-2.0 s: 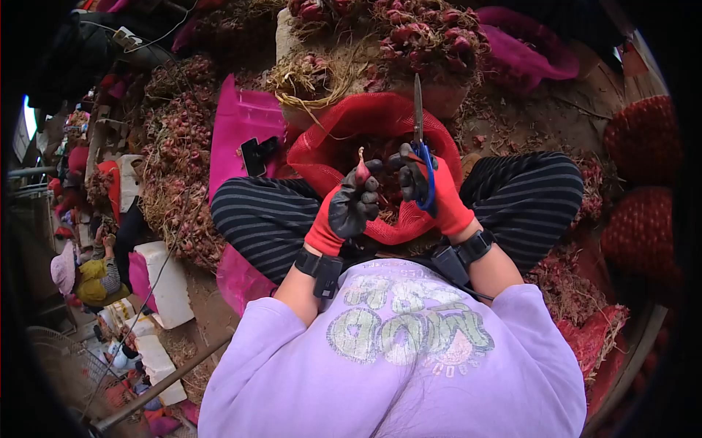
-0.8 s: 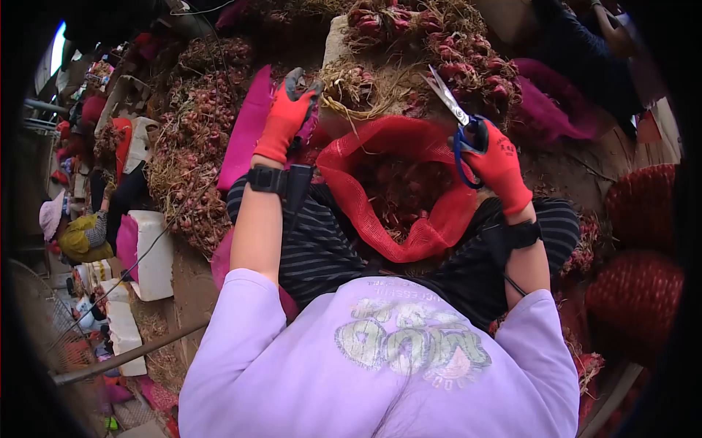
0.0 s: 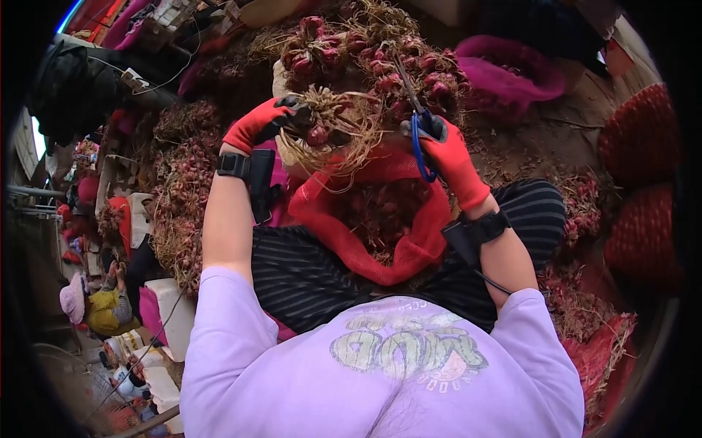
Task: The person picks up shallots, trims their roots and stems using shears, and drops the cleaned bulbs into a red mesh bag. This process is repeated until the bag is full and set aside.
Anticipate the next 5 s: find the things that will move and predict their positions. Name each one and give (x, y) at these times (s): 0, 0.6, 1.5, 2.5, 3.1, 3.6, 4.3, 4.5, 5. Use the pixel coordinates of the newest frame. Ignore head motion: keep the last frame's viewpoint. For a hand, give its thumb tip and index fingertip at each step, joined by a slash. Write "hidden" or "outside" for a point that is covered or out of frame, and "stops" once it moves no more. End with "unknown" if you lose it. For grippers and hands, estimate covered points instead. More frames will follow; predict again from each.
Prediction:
blue-handled shears: (418, 112) (395, 120) (389, 125) (363, 124) (392, 173) (396, 165) (390, 179) (390, 176) (402, 168)
bunch of dry shallot stalks: (335, 120) (337, 140) (328, 104) (322, 101) stops
small red shallot cluster: hidden hidden hidden (263, 115) (365, 204) (368, 193) (370, 199) (368, 199) (363, 199)
left hand: (292, 113)/(301, 108) (321, 160)/(315, 132) (318, 122)/(302, 116) (253, 120)/(259, 113) (358, 201)/(368, 202) (351, 200)/(359, 189) (372, 209)/(369, 193) (374, 214)/(369, 193) (367, 210)/(362, 185)
right hand: (411, 133)/(410, 123) (389, 145)/(397, 130) (387, 148)/(393, 138) (359, 142)/(359, 142) (380, 207)/(378, 198) (379, 190)/(374, 190) (384, 206)/(381, 199) (383, 199)/(380, 193) (393, 187)/(389, 187)

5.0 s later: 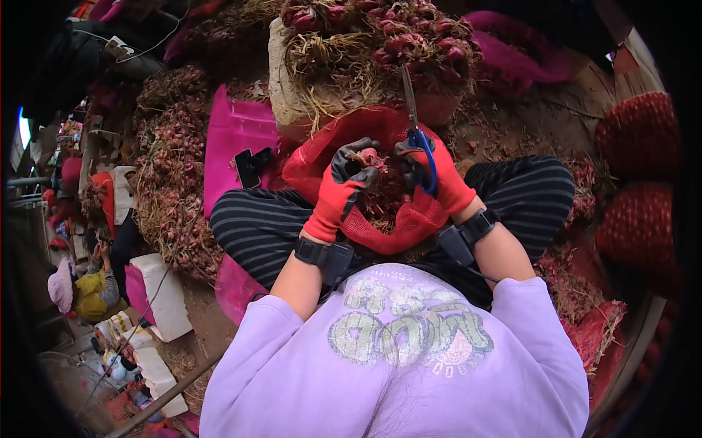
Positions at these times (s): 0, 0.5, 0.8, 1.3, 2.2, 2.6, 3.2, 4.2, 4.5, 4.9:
blue-handled shears: (415, 129) (410, 131) (407, 139) (397, 138) (397, 138) (395, 143) (414, 134) stops
small red shallot cluster: (372, 160) (388, 164) (393, 172) (373, 168) (380, 170) (379, 170) (381, 167) (383, 162) stops
left hand: (375, 172)/(370, 145) (371, 175)/(377, 155) (386, 181)/(390, 155) (369, 181)/(371, 162) (368, 171)/(373, 164) (368, 171)/(373, 164) (359, 167)/(375, 161) (367, 167)/(375, 156) (372, 169)/(376, 155) (355, 161)/(373, 155)
right hand: (405, 149)/(399, 148) (403, 158)/(393, 160) (401, 156)/(393, 160) (395, 156)/(385, 154) (397, 156)/(386, 156) (394, 159)/(382, 155) (394, 159)/(382, 151) (397, 163)/(390, 147) (403, 161)/(395, 149) (402, 151)/(391, 150)

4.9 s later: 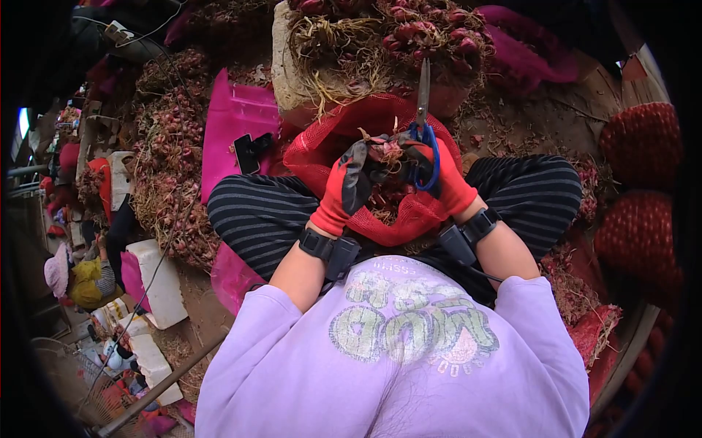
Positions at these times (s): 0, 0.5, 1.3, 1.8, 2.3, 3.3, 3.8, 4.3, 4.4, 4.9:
blue-handled shears: (421, 122) (402, 134) (397, 137) (403, 131) (405, 126) (409, 117) (402, 122) (399, 126) (400, 127) (421, 117)
left hand: (361, 149)/(380, 144) (378, 160)/(381, 153) (378, 158)/(385, 153) (380, 159)/(384, 153) (375, 152)/(382, 150) (364, 141)/(375, 130) (372, 152)/(372, 140) (371, 157)/(368, 150) (374, 162)/(365, 149) (355, 146)/(359, 133)
right hand: (411, 141)/(399, 139) (392, 161)/(394, 149) (390, 159)/(393, 148) (388, 154)/(393, 141) (389, 150)/(391, 142) (392, 149)/(386, 136) (390, 144)/(387, 139) (385, 148)/(381, 143) (383, 150)/(379, 146) (406, 142)/(400, 134)

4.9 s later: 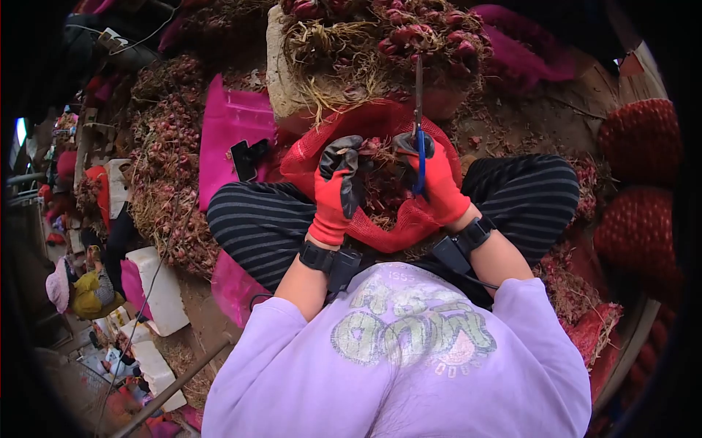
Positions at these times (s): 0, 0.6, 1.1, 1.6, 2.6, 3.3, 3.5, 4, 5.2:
blue-handled shears: (419, 124) (395, 150) (377, 151) (404, 138) (392, 144) (425, 118) (395, 137) (410, 130) (383, 168)
small red shallot cluster: (373, 150) (362, 163) (365, 167) (379, 175) hidden (368, 159) (372, 161) (371, 169) (339, 167)
left hand: (352, 155)/(356, 142) (338, 153)/(358, 143) (330, 149)/(367, 140) (378, 180)/(381, 172) (371, 173)/(378, 164) (356, 157)/(367, 153) (371, 172)/(375, 161) (362, 168)/(377, 168) (335, 163)/(346, 162)
right hand: (404, 150)/(398, 141) (381, 172)/(380, 154) (375, 170)/(377, 152) (396, 161)/(387, 164) (390, 164)/(392, 149) (413, 140)/(405, 136) (388, 162)/(385, 154) (400, 158)/(393, 157) (398, 189)/(403, 161)

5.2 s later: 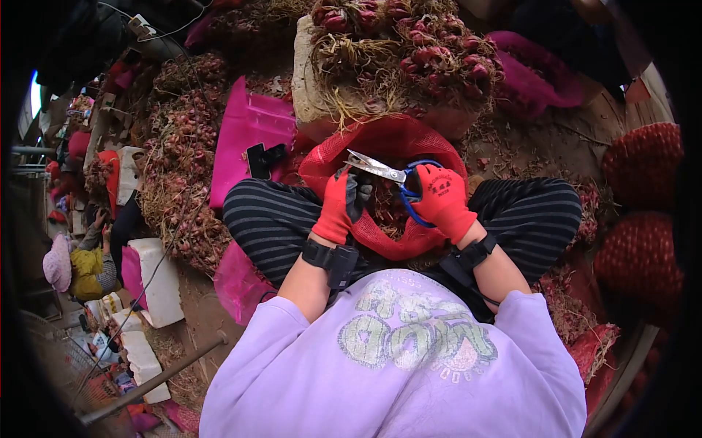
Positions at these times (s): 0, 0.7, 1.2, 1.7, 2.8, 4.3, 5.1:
blue-handled shears: (397, 176) (401, 173) (401, 172) (453, 96) (445, 102) (425, 156) (412, 161)
left hand: (353, 168)/(363, 168) (345, 159)/(358, 161) (228, 276)/(229, 277) (281, 128)/(277, 110) (375, 94)/(365, 83) (380, 185)/(384, 180) (365, 192)/(379, 177)
right hand: (410, 197)/(416, 172) (412, 192)/(416, 170) (414, 195)/(420, 169) (453, 123)/(467, 102) (449, 128)/(461, 106) (417, 187)/(406, 178) (402, 188)/(405, 171)

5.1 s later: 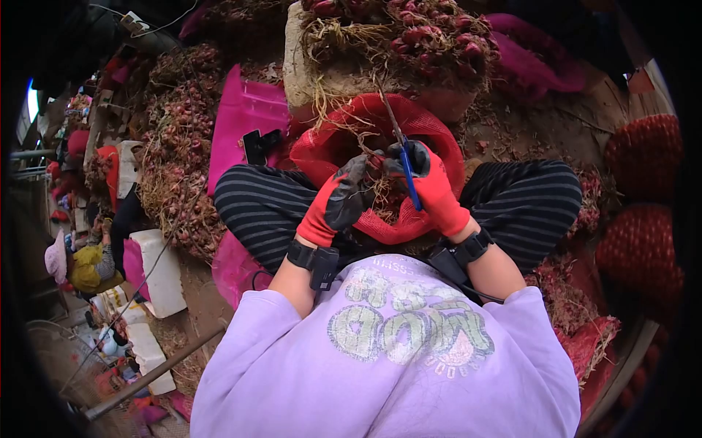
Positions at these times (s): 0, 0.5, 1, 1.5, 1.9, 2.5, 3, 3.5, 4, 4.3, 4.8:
blue-handled shears: (400, 141) (403, 139) (408, 136) (414, 137) (409, 135) (412, 138) (400, 145) (400, 145) (388, 152) (407, 142) (401, 138)
red shallot cluster with curled stems: (374, 163) (380, 170) (386, 175) (388, 176) (381, 172) (380, 169) (379, 173) (372, 170) stops
left hand: (353, 174)/(368, 158) (368, 176)/(376, 167) (371, 187)/(375, 172) (376, 185)/(380, 167) (369, 183)/(374, 166) (372, 186)/(378, 168) (368, 176)/(375, 170) (369, 178)/(369, 167) (371, 175)/(377, 168) (367, 175)/(376, 160) (361, 171)/(372, 162)
right hand: (390, 169)/(395, 151) (393, 169)/(394, 151) (395, 165)/(393, 153) (404, 165)/(397, 157) (396, 166)/(396, 151) (398, 162)/(401, 150) (390, 171)/(388, 167) (389, 173)/(386, 171) (380, 177)/(385, 165) (397, 168)/(389, 165) (399, 164)/(400, 149)

